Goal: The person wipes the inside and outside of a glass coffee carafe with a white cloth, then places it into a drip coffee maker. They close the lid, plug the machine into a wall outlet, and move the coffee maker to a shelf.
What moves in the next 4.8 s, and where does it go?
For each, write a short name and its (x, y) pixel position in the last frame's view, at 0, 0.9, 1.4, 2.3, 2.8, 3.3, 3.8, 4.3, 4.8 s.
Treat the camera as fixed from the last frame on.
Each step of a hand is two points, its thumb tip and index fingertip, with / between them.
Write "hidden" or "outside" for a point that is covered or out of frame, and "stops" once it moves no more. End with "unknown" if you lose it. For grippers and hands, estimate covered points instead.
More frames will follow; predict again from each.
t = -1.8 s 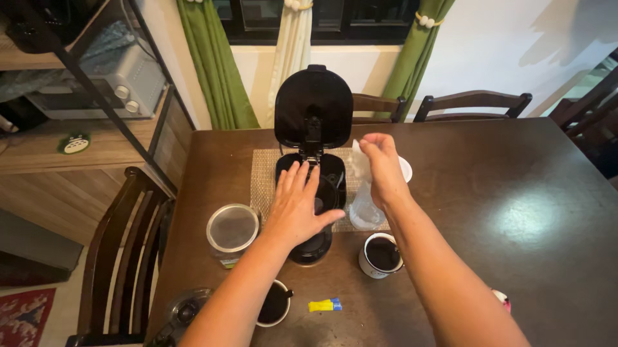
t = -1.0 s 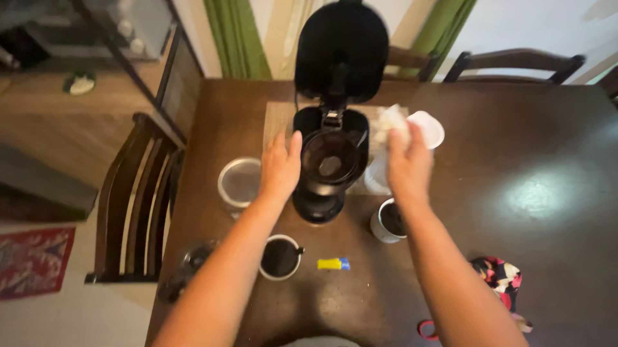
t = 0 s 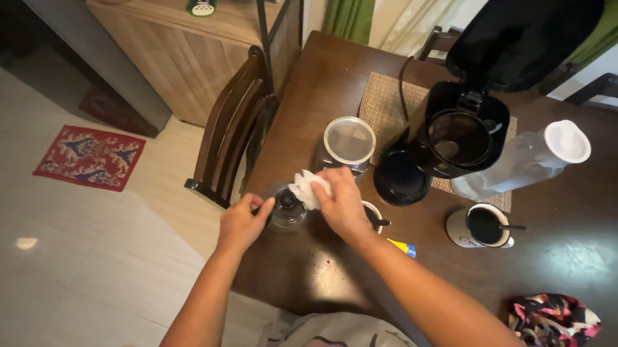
glass coffee carafe with black lid: (286, 206) (264, 202) (240, 182) (231, 164) (243, 170) (273, 227) (246, 191) (273, 179) (269, 176)
crumpled white cloth: (308, 188) (262, 199) (242, 161) (241, 182) (281, 116) (282, 188) (295, 220) (291, 145) (288, 117)
left hand: (271, 202)/(259, 203) (251, 199)/(248, 205) (202, 172)/(214, 202) (167, 164)/(190, 202) (167, 161)/(179, 210) (189, 178)/(202, 211) (175, 179)/(189, 216) (236, 216)/(248, 226) (272, 250)/(267, 236)
right hand: (314, 184)/(319, 176) (275, 208)/(270, 204) (264, 192)/(246, 169) (268, 211)/(244, 199) (304, 126)/(287, 111) (282, 193)/(273, 188) (311, 196)/(292, 195) (315, 133)/(292, 126) (307, 106)/(291, 105)

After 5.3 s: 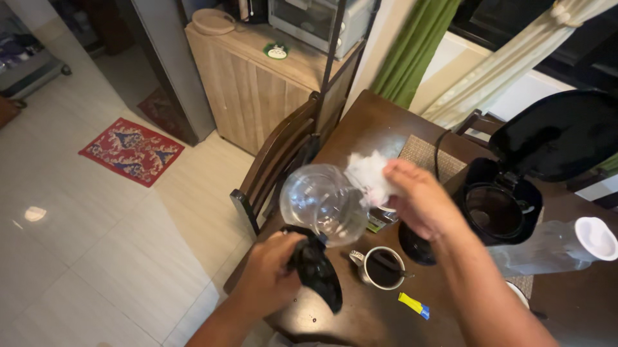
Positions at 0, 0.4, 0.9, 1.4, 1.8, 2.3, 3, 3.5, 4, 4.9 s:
glass coffee carafe with black lid: (322, 208) (309, 205) (322, 210) (325, 213) (325, 220) (320, 216) (313, 223) (309, 212) (307, 212) (283, 223)
crumpled white cloth: (370, 177) (319, 214) (321, 205) (322, 198) (320, 198) (317, 198) (313, 213) (310, 224) (314, 214) (303, 200)
left hand: (302, 265)/(310, 244) (307, 259)/(306, 239) (337, 274)/(324, 267) (340, 272)/(326, 264) (334, 276)/(319, 270) (331, 271)/(311, 268) (326, 276)/(310, 267) (318, 270)/(305, 253) (317, 271)/(303, 256) (285, 259)/(273, 242)
right hand: (387, 169)/(374, 164) (334, 229)/(326, 216) (332, 224)/(320, 214) (330, 193)/(329, 187) (341, 250)/(317, 238) (318, 225)/(306, 203) (311, 232)/(313, 221) (318, 227)/(306, 215) (328, 215)/(325, 209) (316, 213)/(306, 187)

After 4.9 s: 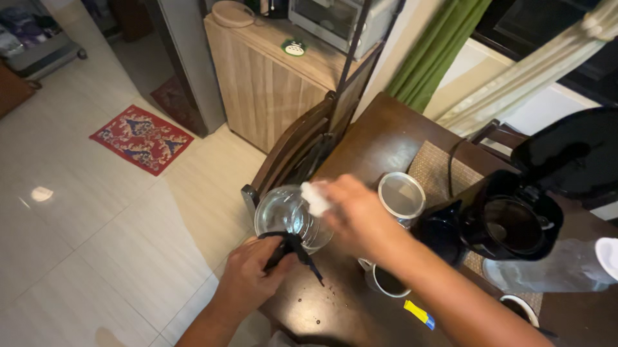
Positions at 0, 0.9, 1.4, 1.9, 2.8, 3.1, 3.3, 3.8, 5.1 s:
glass coffee carafe with black lid: (294, 220) (300, 214) (301, 227) (305, 234) (307, 239) (305, 240) (301, 247) (296, 245) (327, 187)
crumpled white cloth: (315, 198) (297, 217) hidden hidden hidden hidden hidden hidden (355, 181)
left hand: (293, 256)/(282, 238) (305, 262)/(294, 243) (310, 272)/(300, 260) (315, 272)/(302, 254) (315, 275)/(301, 256) (310, 273)/(297, 258) (304, 271)/(288, 265) (293, 255)/(276, 248) (276, 196)/(280, 206)
right hand: (328, 212)/(319, 184) (324, 233)/(306, 212) (306, 237)/(294, 229) (310, 253)/(292, 246) (309, 267)/(293, 247) (317, 272)/(304, 254) (327, 276)/(317, 263) (334, 240)/(314, 231) (377, 168)/(349, 157)

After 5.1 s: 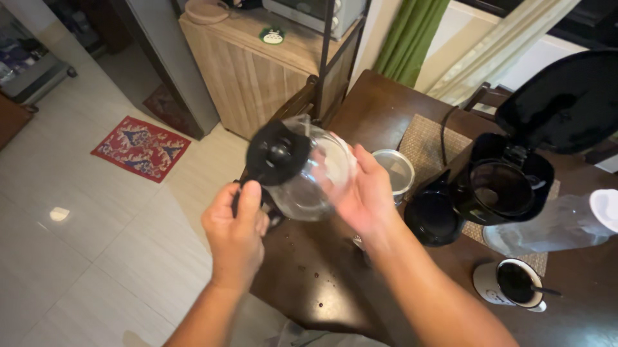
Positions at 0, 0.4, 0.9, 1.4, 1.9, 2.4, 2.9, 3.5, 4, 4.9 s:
glass coffee carafe with black lid: (302, 172) (285, 162) (269, 167) (293, 176) (292, 178) (270, 173) (303, 185) (309, 219) (300, 195) (276, 159)
crumpled white cloth: (335, 164) (294, 212) (297, 185) (311, 145) (300, 210) (312, 176) (325, 137) (302, 202) (297, 201) (325, 160)
left hand: (250, 186)/(257, 196) (233, 186)/(240, 196) (204, 179)/(225, 203) (215, 183)/(236, 209) (221, 191)/(232, 215) (213, 182)/(228, 206) (224, 184)/(236, 211) (221, 194)/(241, 198) (223, 194)/(235, 202) (216, 158)/(230, 186)
right hand: (355, 148)/(326, 141) (312, 191)/(279, 194) (301, 199)/(310, 157) (334, 129)/(305, 134) (322, 182)/(288, 186) (284, 194)/(281, 152) (337, 130)/(312, 127) (315, 194)/(285, 193) (308, 185)/(278, 187) (333, 153)/(319, 145)

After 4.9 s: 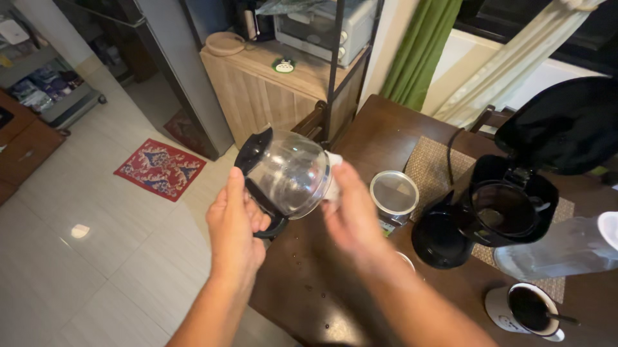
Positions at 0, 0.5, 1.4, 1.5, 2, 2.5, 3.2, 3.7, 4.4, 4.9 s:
glass coffee carafe with black lid: (285, 173) (282, 178) (318, 182) (332, 194) (362, 215) (370, 219) (392, 205) (356, 245) (370, 275) (381, 272)
crumpled white cloth: (332, 175) (301, 151) (348, 149) (351, 153) (351, 216) (368, 238) (462, 255) hidden hidden hidden
left hand: (230, 172)/(242, 199) (244, 170)/(253, 195) (268, 173)/(265, 197) (280, 178)/(271, 199) (289, 166)/(290, 195) (322, 197)/(311, 213) (344, 187)/(343, 202) (301, 234)/(303, 251) (317, 259)/(318, 269) (328, 257)/(331, 269)
right hand: (340, 169)/(326, 162) (303, 174)/(308, 146) (358, 156)/(348, 140) (366, 156)/(349, 147) (350, 234)/(336, 209) (430, 208)/(370, 196) (462, 252)/(463, 246) (447, 235)/(448, 226) (426, 228)/(430, 208) (463, 252)/(464, 245)

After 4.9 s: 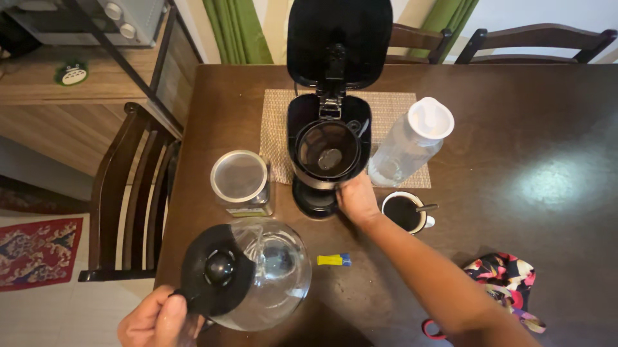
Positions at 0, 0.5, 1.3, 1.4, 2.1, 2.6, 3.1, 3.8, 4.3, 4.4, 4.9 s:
glass coffee carafe with black lid: (249, 274) (247, 268) (281, 246) (311, 256) (372, 227) (352, 223) (339, 207) (317, 191) (318, 197) stops
crumpled white cloth: hidden (322, 201) (346, 209) (351, 221) (410, 244) (387, 229) (372, 207) (356, 214) (364, 211) (357, 230) (340, 210)
left hand: (175, 300)/(191, 306) (174, 288)/(183, 289) (230, 261)/(233, 267) (264, 265)/(260, 272) (371, 229)/(359, 232) (362, 235)/(355, 236) (354, 226)/(355, 229) (343, 202)/(344, 197) (261, 141)/(268, 135) (268, 140)/(277, 136) (286, 153)/(287, 150)
right hand: (339, 193)/(337, 186) (331, 217)/(326, 206) (350, 213)/(348, 203) (358, 217)/(348, 208) (402, 232)/(401, 225) (374, 223)/(376, 210) (360, 207)/(359, 191) (351, 210)/(353, 196) (352, 210)/(371, 195) (344, 230)/(362, 222) (343, 200)/(344, 196)

